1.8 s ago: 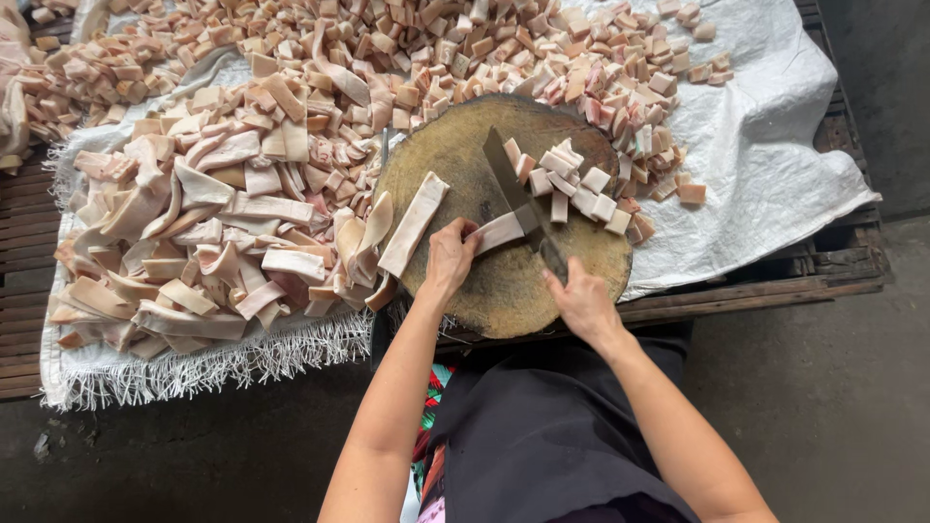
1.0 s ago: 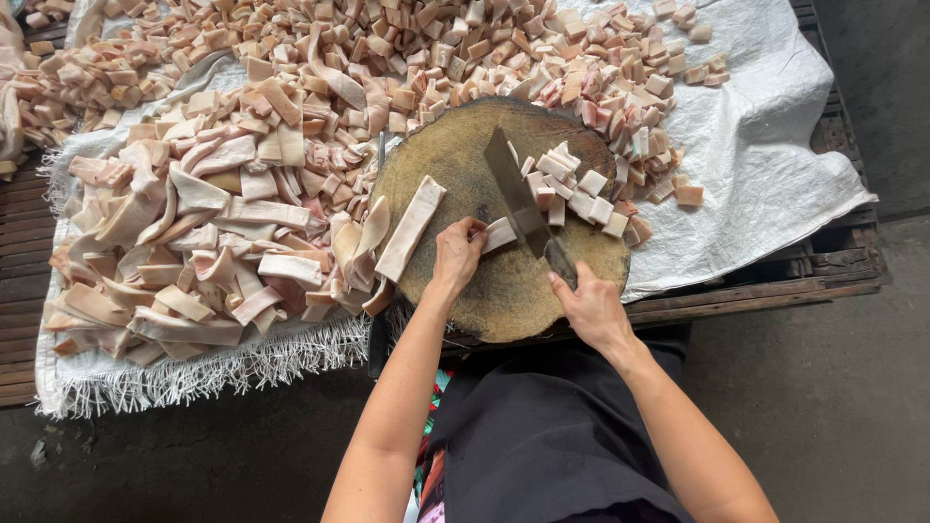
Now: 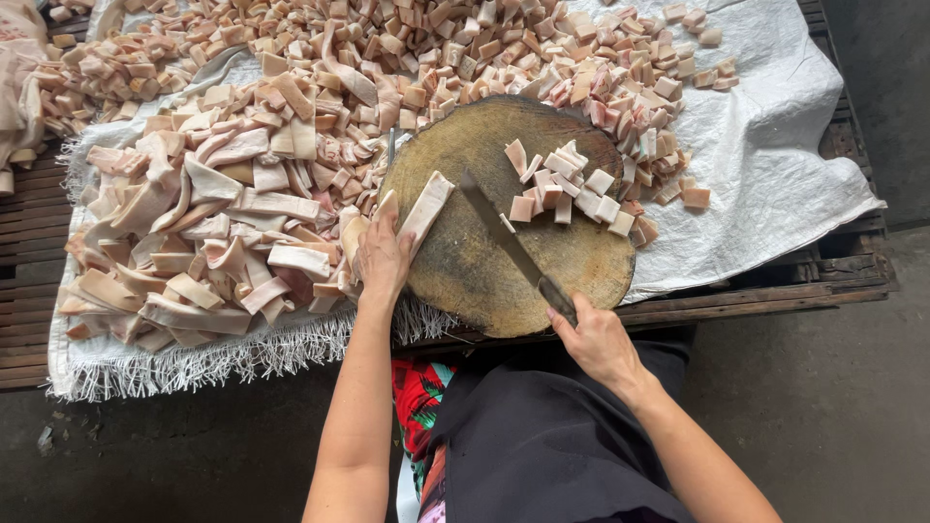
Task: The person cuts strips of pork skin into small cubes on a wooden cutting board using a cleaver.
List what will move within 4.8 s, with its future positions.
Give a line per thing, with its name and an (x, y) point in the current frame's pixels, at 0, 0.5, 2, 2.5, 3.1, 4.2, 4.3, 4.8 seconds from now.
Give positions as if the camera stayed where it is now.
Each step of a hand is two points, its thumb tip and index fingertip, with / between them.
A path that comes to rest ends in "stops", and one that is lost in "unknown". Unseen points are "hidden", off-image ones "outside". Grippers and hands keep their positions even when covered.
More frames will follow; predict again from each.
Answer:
cleaver: (509, 244) (560, 213) (534, 152) (572, 131) (548, 143) (514, 210) (522, 182) (497, 211)
long flat pork skin strip: (421, 216) (452, 207) (498, 235) stops
left hand: (414, 234)/(397, 217) (453, 232)/(446, 230) (468, 242)/(461, 236) (474, 241)/(467, 234) (480, 238)/(475, 231) (491, 235)/(485, 231) stops
right hand: (553, 312)/(566, 313) (583, 285)/(599, 282) (554, 252)/(563, 245) (581, 248)/(590, 250) (569, 255)/(580, 253) (546, 281)/(559, 280) (551, 272)/(561, 273) (526, 280)/(545, 278)

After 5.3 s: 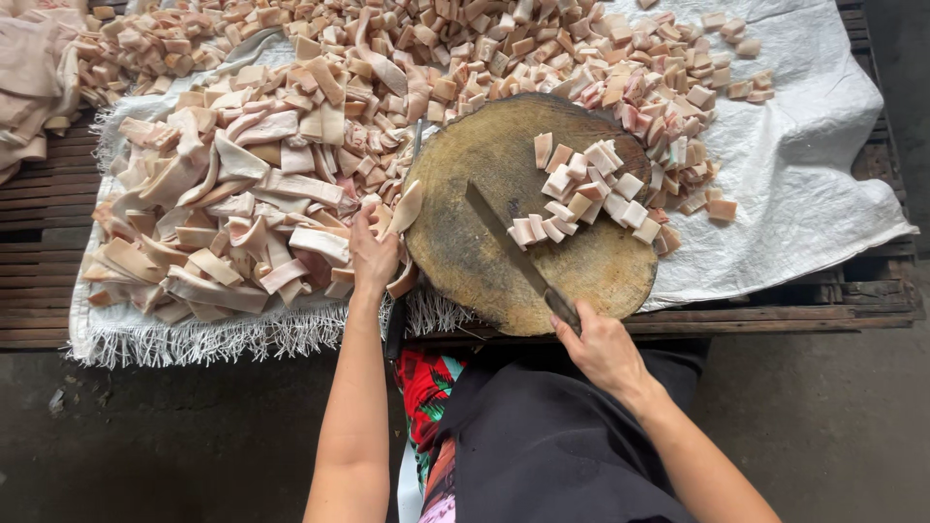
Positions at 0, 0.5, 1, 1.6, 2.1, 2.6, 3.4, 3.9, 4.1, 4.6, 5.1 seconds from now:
cleaver: (514, 251) (579, 229) (566, 225) (551, 200) (552, 172) (549, 181) (566, 180) (531, 212) (548, 184) (524, 219) (500, 224)
long curved pork skin strip: (403, 212) (396, 205) (503, 236) (504, 238) (503, 239) (504, 239) (512, 238) (503, 243) (509, 241) (501, 250) (502, 247)
left hand: (388, 233)/(370, 206) (382, 198)/(398, 199) (505, 220)/(485, 231) (471, 250)/(460, 240) (469, 251)/(463, 245) (471, 248)/(467, 242) (492, 242)/(483, 237) (487, 243)/(478, 239) (490, 244)/(485, 239) (492, 242)/(485, 237) (490, 240)/(483, 232)
right hand: (553, 317)/(569, 311) (600, 296)/(615, 309) (588, 295)/(600, 301) (569, 271)/(591, 269) (568, 280)/(582, 272) (571, 264)/(583, 266) (583, 261)/(593, 271) (557, 282)/(574, 288) (571, 273)/(581, 277) (554, 290)/(567, 299) (526, 286)/(548, 279)

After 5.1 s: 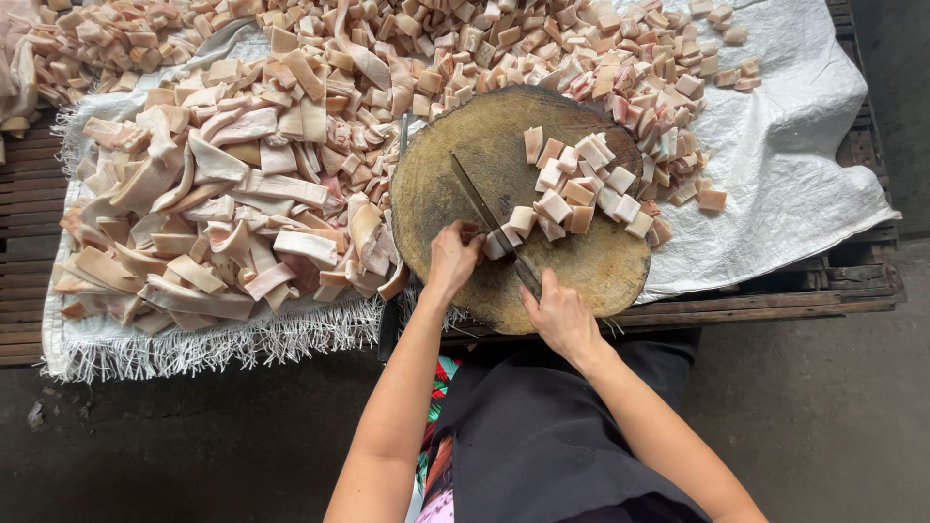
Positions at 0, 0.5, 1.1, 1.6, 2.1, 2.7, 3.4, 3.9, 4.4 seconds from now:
cleaver: (491, 221) (513, 189) (540, 223) (552, 218) (527, 165) (531, 165) (535, 136) (525, 205) (495, 183)
long wrinkled pork skin strip: hidden (363, 232) (358, 239) (498, 230) (475, 241) (475, 241) (480, 240) (479, 243) (496, 235)
left hand: (481, 237)/(474, 229) (441, 248)/(439, 233) (371, 264)/(370, 262) (481, 258)/(474, 228) (440, 250)/(432, 241) (444, 250)/(436, 245) (453, 248)/(447, 243) (459, 246)/(454, 240) (477, 237)/(473, 233)
right hand: (519, 284)/(541, 276) (546, 282)/(563, 284) (572, 291)/(589, 295) (576, 289)/(593, 296) (558, 268)/(572, 260) (557, 261)/(569, 260) (556, 255)/(566, 256) (551, 276)/(566, 286) (527, 276)/(544, 278)

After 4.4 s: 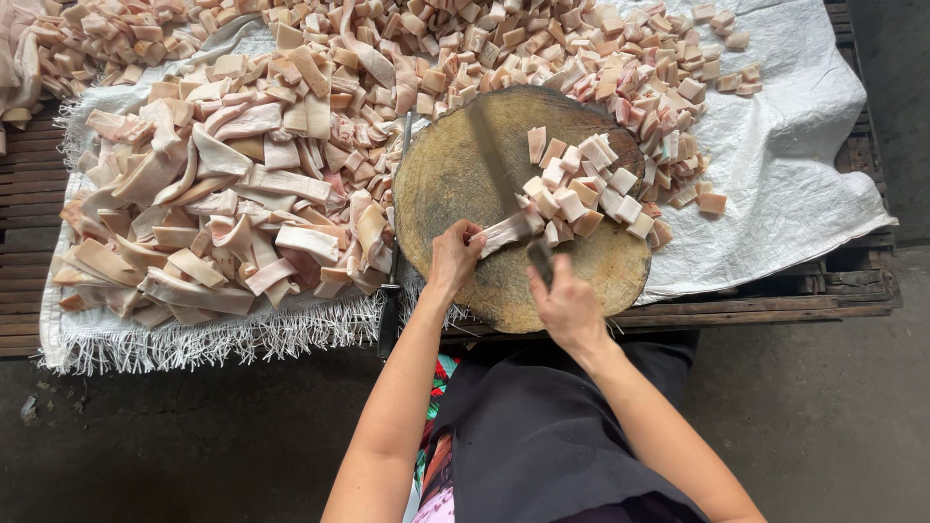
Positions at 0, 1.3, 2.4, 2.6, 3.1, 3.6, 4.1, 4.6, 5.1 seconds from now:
cleaver: (501, 182) (634, 191) (695, 98) (708, 99) (565, 179) (556, 196) (562, 190) stops
bunch of pork skin cubes: (580, 185) (579, 189) (688, 6) (680, 25) (637, 65) stops
flat pale pork skin strip: hidden hidden hidden hidden hidden (370, 219) (417, 231) (482, 235) (482, 235)
twisted pork skin strip: hidden hidden hidden hidden hidden (364, 215) (400, 197) (436, 195) (442, 196)
left hand: (481, 235)/(477, 231) (533, 235)/(505, 206) (627, 89)/(627, 25) (639, 56)/(615, 13) (473, 164)/(473, 161) (385, 239)/(356, 203) (404, 208)/(407, 182) (436, 182)/(444, 189) (466, 200)/(451, 168)
right hand: (532, 274)/(548, 276) (632, 279)/(648, 283) (670, 170)/(666, 187) (681, 172)/(676, 191) (580, 253)/(586, 261) (568, 266)/(586, 259) (570, 264)/(588, 269) (576, 265)/(597, 259) (580, 264)/(589, 269)

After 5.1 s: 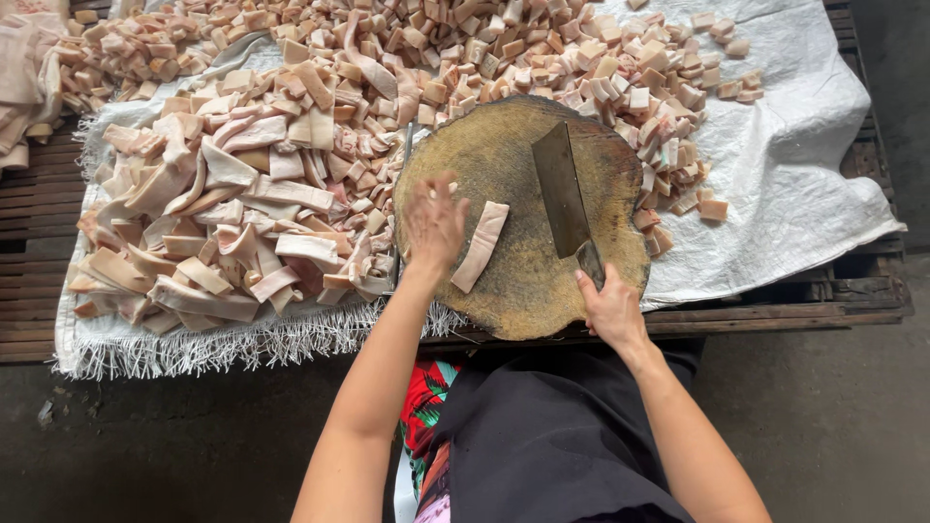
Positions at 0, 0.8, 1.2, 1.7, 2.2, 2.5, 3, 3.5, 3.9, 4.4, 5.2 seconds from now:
cleaver: (564, 200) (624, 208) (616, 167) (583, 195) (565, 211) (608, 170) (566, 204) (547, 209) (575, 174) (550, 226) (560, 222)
flat pale pork skin strip: (480, 247) (558, 227) (554, 231) (537, 236) (544, 239) (548, 236) (543, 237) (542, 235) hidden hidden hidden
twisted pork skin strip: (439, 206) (442, 221) (442, 221) (442, 221) (442, 221) (442, 221) (442, 221) (442, 221) (442, 221) (444, 215) (520, 233)
left hand: (466, 209)/(451, 178) (531, 219)/(530, 214) (519, 233)/(513, 232) (508, 237)/(505, 232) (520, 237)/(516, 232) (529, 235)/(525, 231) (529, 232)/(524, 229) (535, 226)/(526, 225) (509, 224)/(503, 215) (449, 217)/(435, 209) (510, 256)/(491, 236)
right hand: (578, 274)/(589, 279) (626, 284)/(641, 282) (627, 270)/(638, 269) (604, 273)/(616, 279) (580, 281)/(602, 278) (615, 263)/(626, 269) (587, 279)/(600, 283) (563, 279)/(584, 280) (591, 272)/(601, 271) (574, 298)/(587, 305) (582, 298)/(602, 297)

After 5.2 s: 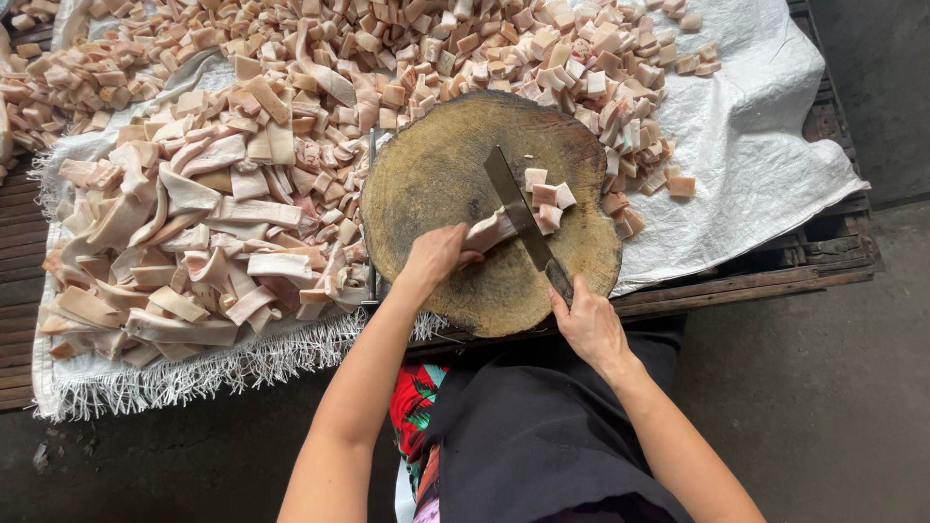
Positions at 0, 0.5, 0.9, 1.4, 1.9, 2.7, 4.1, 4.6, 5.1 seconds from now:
cleaver: (523, 218) (528, 181) (506, 205) (517, 149) (512, 162) (500, 137) (478, 149) (473, 213) (477, 186)
twisted pork skin strip: (487, 232) (490, 226) (491, 227) (484, 230) (481, 230) (476, 234) (475, 230) (472, 242) (474, 246)
left hand: (481, 256)/(460, 237) (455, 222)/(458, 219) (453, 225)/(458, 227) (452, 226)/(457, 228) (452, 226)/(457, 229) (456, 226)/(459, 229) (463, 236)/(462, 233) stops
right hand: (552, 292)/(572, 288) (554, 272)/(567, 272) (525, 275)/(548, 270) (540, 271)/(554, 266) (538, 257)/(550, 260) (532, 265)/(544, 255) (514, 276)/(529, 270) (509, 284)/(530, 279) (510, 250)/(520, 261)

